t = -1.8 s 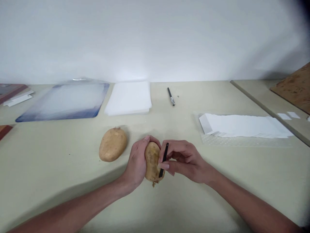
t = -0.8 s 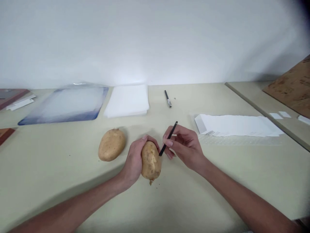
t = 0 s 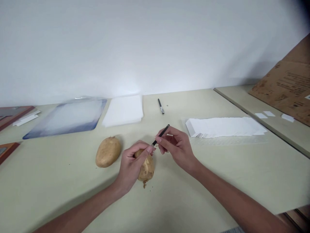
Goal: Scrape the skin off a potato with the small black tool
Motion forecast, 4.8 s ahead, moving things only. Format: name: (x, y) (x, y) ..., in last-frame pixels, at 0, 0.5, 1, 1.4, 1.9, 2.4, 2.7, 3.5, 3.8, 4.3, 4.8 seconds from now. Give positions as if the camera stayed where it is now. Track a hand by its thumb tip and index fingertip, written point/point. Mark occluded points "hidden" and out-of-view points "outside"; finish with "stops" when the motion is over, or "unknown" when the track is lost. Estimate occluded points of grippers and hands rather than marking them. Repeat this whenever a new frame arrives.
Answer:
partly scraped potato: (145, 166) (144, 164) (143, 164) (144, 169) (147, 171) (141, 170) (139, 172) (157, 162) (157, 162) (156, 162) (145, 162)
small black scraping tool: (161, 135) (177, 122) (167, 133) (156, 146) (156, 148) (154, 152) (151, 156) (169, 144) (173, 142) (175, 138) (173, 135)
left hand: (153, 147)/(154, 154) (142, 138)/(148, 154) (148, 141)/(149, 147) (140, 135)/(150, 143) (145, 138)/(158, 152) (132, 154)/(134, 155) (140, 182)/(133, 152) (168, 182)/(156, 141) (165, 181)/(157, 138) (159, 161)/(161, 147) (153, 146)/(154, 147)
right hand: (155, 139)/(159, 141) (175, 121)/(179, 127) (165, 133)/(167, 136) (154, 147)/(156, 149) (152, 150)/(156, 152) (151, 153)/(154, 156) (148, 157)/(151, 159) (167, 143)/(170, 148) (171, 144)/(171, 145) (173, 139)/(173, 139) (172, 136)/(173, 139)

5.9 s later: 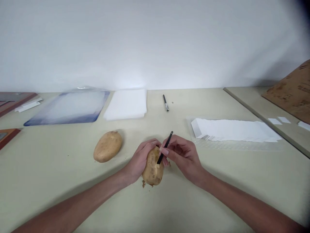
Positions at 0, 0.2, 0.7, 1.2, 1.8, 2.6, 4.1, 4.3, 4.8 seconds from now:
small black scraping tool: (165, 148) (164, 148) (163, 147) (161, 148) (163, 149) (162, 156) (162, 155) (164, 150) (163, 155)
right hand: (162, 152)/(163, 152) (160, 150)/(162, 153) (159, 152)/(162, 153) (158, 153)/(161, 155) (160, 155)/(162, 157) (157, 165)/(162, 165) (157, 163)/(162, 163) (159, 159)/(162, 159) (157, 166)/(161, 165)

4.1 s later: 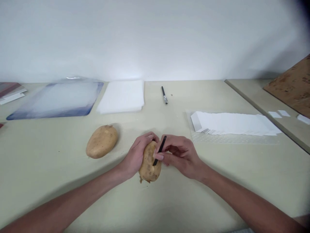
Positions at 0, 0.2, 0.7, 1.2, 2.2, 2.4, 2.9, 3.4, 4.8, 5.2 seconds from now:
small black scraping tool: (160, 151) (162, 145) (161, 151) (174, 145) (180, 124) (178, 128) (165, 155) (164, 145) (162, 152) (159, 156)
right hand: (155, 159)/(160, 159) (157, 155)/(160, 155) (155, 162)/(159, 161) (171, 151)/(172, 149) (176, 127)/(177, 130) (174, 128)/(177, 130) (161, 168)/(163, 162) (161, 150)/(162, 150) (157, 161)/(162, 159) (155, 166)/(161, 164)

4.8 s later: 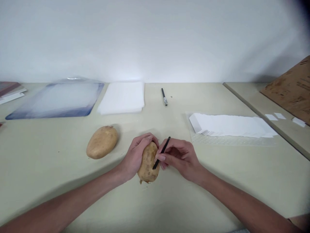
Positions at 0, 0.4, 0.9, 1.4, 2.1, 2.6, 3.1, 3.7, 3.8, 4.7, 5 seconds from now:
small black scraping tool: (162, 153) (159, 157) (160, 157) (160, 159) (161, 156) (160, 162) (164, 156) (162, 155) (161, 156) (163, 154) (164, 158)
right hand: (157, 162)/(162, 160) (156, 167)/(161, 165) (156, 167)/(163, 166) (155, 168)/(162, 166) (156, 164)/(160, 165) (156, 173)/(160, 169) (158, 166)/(162, 166) (158, 162)/(163, 163) (156, 164)/(163, 164) (158, 158)/(167, 166) (159, 164)/(164, 167)

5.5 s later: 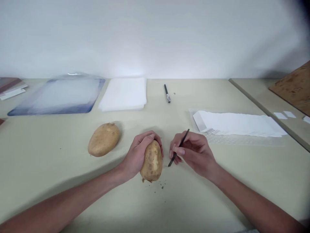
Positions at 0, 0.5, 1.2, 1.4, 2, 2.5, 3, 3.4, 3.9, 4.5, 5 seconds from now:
partly scraped potato: (152, 161) (152, 162) (153, 162) (153, 162) (153, 160) (153, 162) (154, 171) (156, 174) stops
small black scraping tool: (179, 148) (181, 133) (178, 133) (193, 120) (182, 136) (173, 140) (176, 147) (172, 159) (167, 156) (162, 154) (161, 156)
left hand: (157, 133)/(160, 146) (168, 142)/(166, 148) (170, 145)/(166, 152) (167, 142)/(167, 152) (157, 131)/(165, 141) (159, 133)/(165, 144) (166, 139)/(171, 148) (165, 144)/(172, 142) (165, 143)/(170, 144) (168, 145)/(171, 148) (167, 151)/(170, 154)
right hand: (175, 150)/(177, 149) (177, 136)/(178, 139) (173, 137)/(175, 140) (189, 120)/(192, 127) (177, 141)/(179, 140) (171, 141)/(172, 144) (174, 146)/(174, 149) (167, 164)/(170, 166) (164, 160)/(165, 162) (158, 160)/(161, 163) (157, 164)/(154, 164)

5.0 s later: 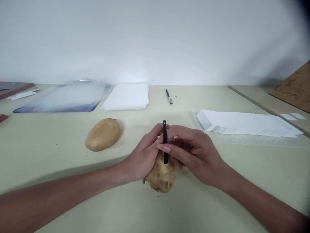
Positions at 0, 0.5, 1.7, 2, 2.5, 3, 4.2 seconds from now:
small black scraping tool: (165, 142) (171, 145) (168, 141) (168, 142) (170, 144) (176, 143) (174, 144)
left hand: (171, 144)/(175, 148) (171, 137)/(177, 139) (171, 134)/(177, 133) (172, 135)/(177, 133) (170, 136)/(176, 131) (166, 134)/(174, 130) (166, 134)/(172, 130)
right hand: (160, 151)/(157, 150) (164, 155)/(164, 155) (164, 144)/(172, 156) (163, 145)/(175, 156) (163, 149)/(178, 159) (170, 152)/(173, 154) (169, 146)/(172, 153)

